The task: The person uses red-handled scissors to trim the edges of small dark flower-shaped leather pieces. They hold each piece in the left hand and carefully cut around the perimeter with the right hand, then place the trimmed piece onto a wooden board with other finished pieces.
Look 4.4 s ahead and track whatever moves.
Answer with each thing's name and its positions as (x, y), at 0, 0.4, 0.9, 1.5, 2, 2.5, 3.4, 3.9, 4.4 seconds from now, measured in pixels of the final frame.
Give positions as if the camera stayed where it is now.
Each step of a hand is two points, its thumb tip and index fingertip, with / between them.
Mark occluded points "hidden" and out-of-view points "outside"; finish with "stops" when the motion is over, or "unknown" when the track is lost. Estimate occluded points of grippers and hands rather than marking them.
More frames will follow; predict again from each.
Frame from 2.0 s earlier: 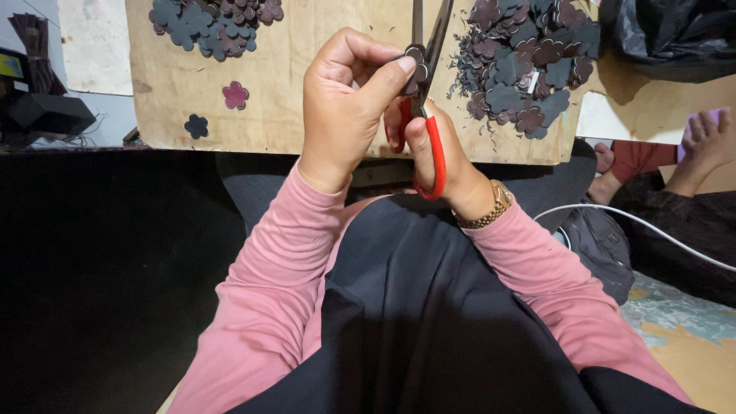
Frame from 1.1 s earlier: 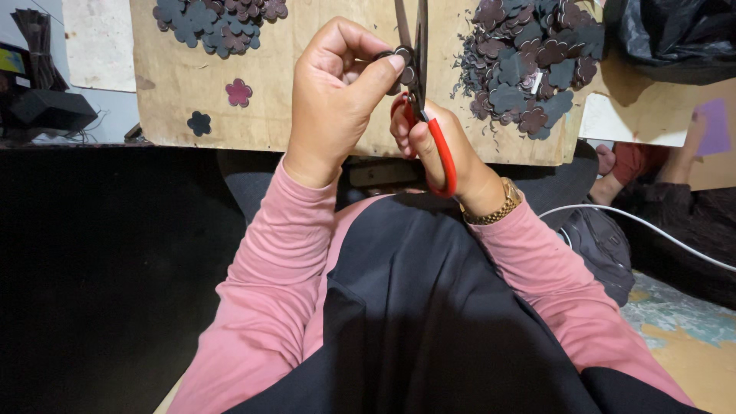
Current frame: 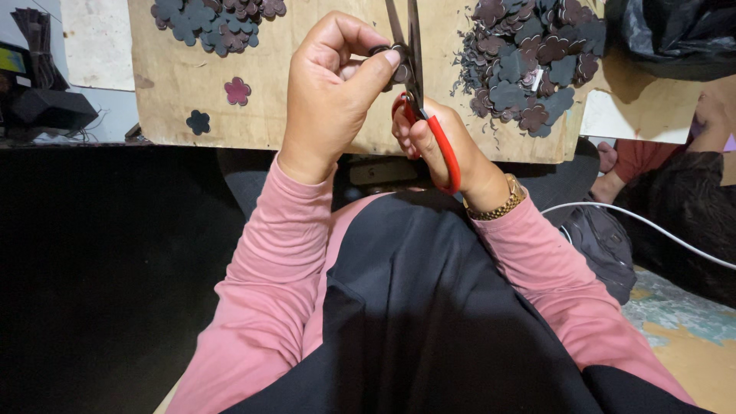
dark brown leather flower: (391, 67) (383, 64) (378, 61) (374, 53) (372, 48) (377, 52) stops
left hand: (391, 58)/(378, 48) (389, 56)/(376, 43) (386, 59)/(371, 30) (376, 58)/(359, 17) (375, 55)/(356, 18) (382, 59)/(363, 24) (380, 57)/(366, 41) stops
right hand: (419, 127)/(402, 134) (416, 125)/(399, 132) (416, 128)/(403, 139) (410, 127)/(401, 139) (411, 132)/(396, 136) (408, 134)/(391, 129) (401, 140)/(389, 124) (402, 135)/(384, 122) (405, 133)/(391, 130)

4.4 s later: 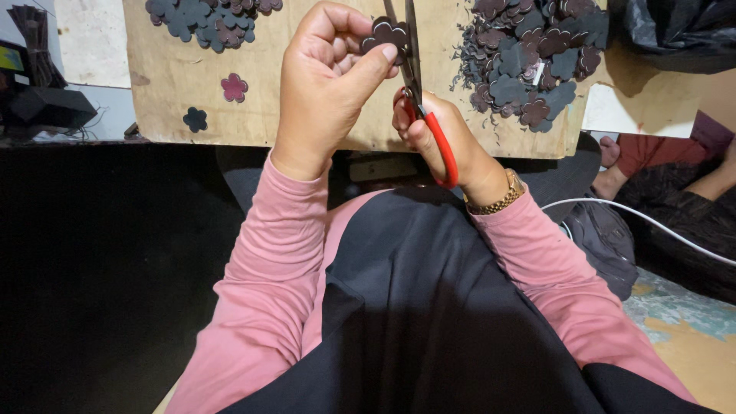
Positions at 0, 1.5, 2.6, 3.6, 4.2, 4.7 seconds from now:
red-handled scissors: (416, 102) (429, 96) (421, 97) (421, 103) (425, 108) (426, 108)
dark brown leather flower: (385, 39) (388, 29) (397, 34) (409, 57) (414, 72) (415, 70)
left hand: (388, 49)/(370, 29) (369, 28)/(369, 25) (380, 26)/(380, 16) (402, 49)/(398, 26) (406, 60)/(396, 50) (409, 62)/(397, 49)
right hand: (416, 128)/(399, 125) (435, 121)/(405, 121) (412, 135)/(389, 117) (414, 138)/(389, 116) (430, 139)/(391, 127) (422, 142)/(394, 127)

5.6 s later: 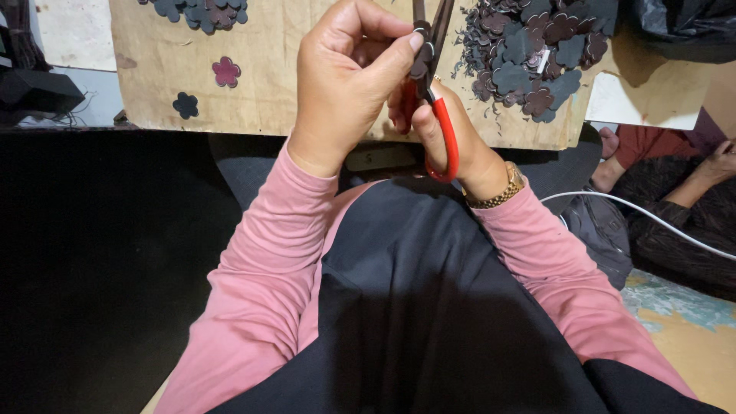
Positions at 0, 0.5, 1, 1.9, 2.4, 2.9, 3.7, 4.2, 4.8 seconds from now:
dark brown leather flower: (420, 49) (420, 47) (411, 46) (395, 48) (389, 36) (391, 36) (389, 39) (383, 40) (373, 29)
left hand: (412, 38)/(400, 35) (414, 36)/(400, 33) (404, 34)/(393, 17) (393, 33)/outside (387, 31)/outside (390, 30)/outside (388, 32)/outside (384, 32)/outside (379, 31)/(361, 5)
right hand: (425, 115)/(393, 104) (423, 109)/(399, 110) (425, 109)/(400, 116) (418, 112)/(402, 120) (419, 110)/(404, 121) (421, 107)/(404, 120) (419, 115)/(402, 121) (420, 113)/(407, 125) (418, 114)/(409, 126)

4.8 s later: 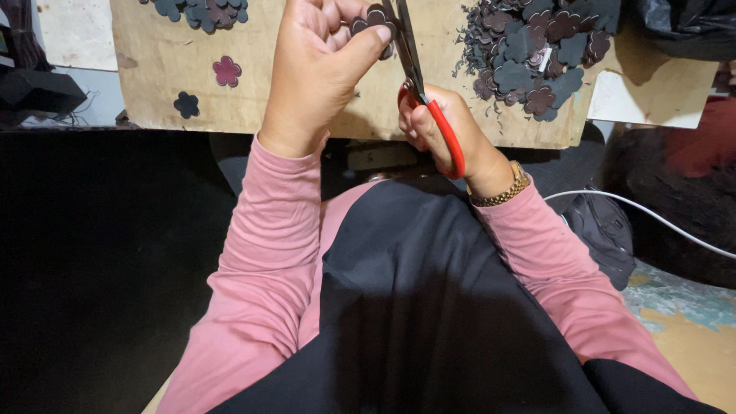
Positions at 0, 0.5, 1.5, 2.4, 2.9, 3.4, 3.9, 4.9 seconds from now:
red-handled scissors: (417, 91) (417, 90) (417, 91) (416, 90) (416, 90) (418, 92) (419, 93) (465, 73)
dark brown leather flower: (374, 29) (375, 23) (374, 16) (377, 18) (375, 18) (385, 23) (384, 21) (420, 62)
left hand: (380, 31)/(362, 4) (382, 24)/outside (377, 21)/outside (378, 24)/outside (375, 21)/outside (386, 27)/outside (381, 24)/(367, 1) (409, 67)/(410, 54)
right hand: (419, 114)/(410, 125) (420, 113)/(406, 126) (418, 111)/(410, 124) (413, 114)/(408, 121) (412, 113)/(408, 123) (421, 122)/(405, 122) (421, 123)/(409, 123) (418, 85)/(409, 75)

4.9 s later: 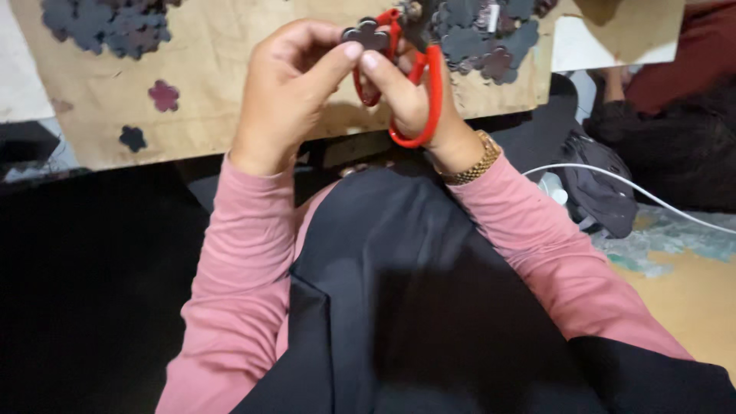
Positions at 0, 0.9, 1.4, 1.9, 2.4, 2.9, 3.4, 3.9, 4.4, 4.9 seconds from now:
red-handled scissors: (416, 40) (372, 80) (375, 80) (376, 80) (358, 79) (348, 80) (341, 82) (341, 84) (374, 84) (375, 80)
dark brown leather flower: (366, 38) (331, 16) (332, 24) (335, 25) (315, 23) (302, 20) (292, 17) (294, 20) (337, 26) (343, 20)
left hand: (354, 46)/(353, 32) (328, 28)/(322, 21) (329, 33)/(325, 25) (327, 34)/(323, 29) (318, 33)/(306, 27) (308, 30)/(290, 23) (296, 30)/(276, 25) (293, 34)/(276, 17) (328, 26)/(316, 31) (339, 24)/(322, 19)
right hand: (369, 63)/(359, 55) (361, 127)/(344, 85) (365, 125)/(362, 98) (370, 116)/(369, 97) (350, 122)/(360, 101) (333, 124)/(352, 104) (323, 125)/(345, 108) (330, 125)/(344, 105) (372, 130)/(349, 102) (363, 126)/(352, 90)

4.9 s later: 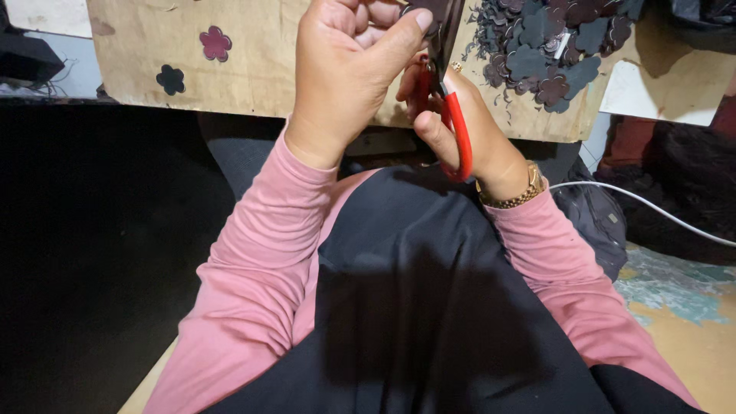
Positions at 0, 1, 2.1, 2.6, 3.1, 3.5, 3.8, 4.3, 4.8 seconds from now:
red-handled scissors: (438, 83) (434, 81) (424, 89) (423, 89) (427, 84) (429, 83) (431, 82) (433, 82) (445, 74)
left hand: (420, 18)/(404, 8) (413, 16)/(408, 12) (399, 28)/(386, 4) (399, 32)/(377, 10) (400, 18)/(393, 1) (405, 21)/(396, 7) (406, 23)/(394, 9) (409, 23)/(394, 11) (399, 16)/(385, 1)
right hand: (419, 126)/(406, 87) (432, 121)/(408, 99) (429, 128)/(403, 116) (433, 133)/(400, 121) (431, 126)/(396, 107) (417, 123)/(404, 91) (419, 119)/(404, 89) (425, 120)/(404, 91) (430, 105)/(408, 79)

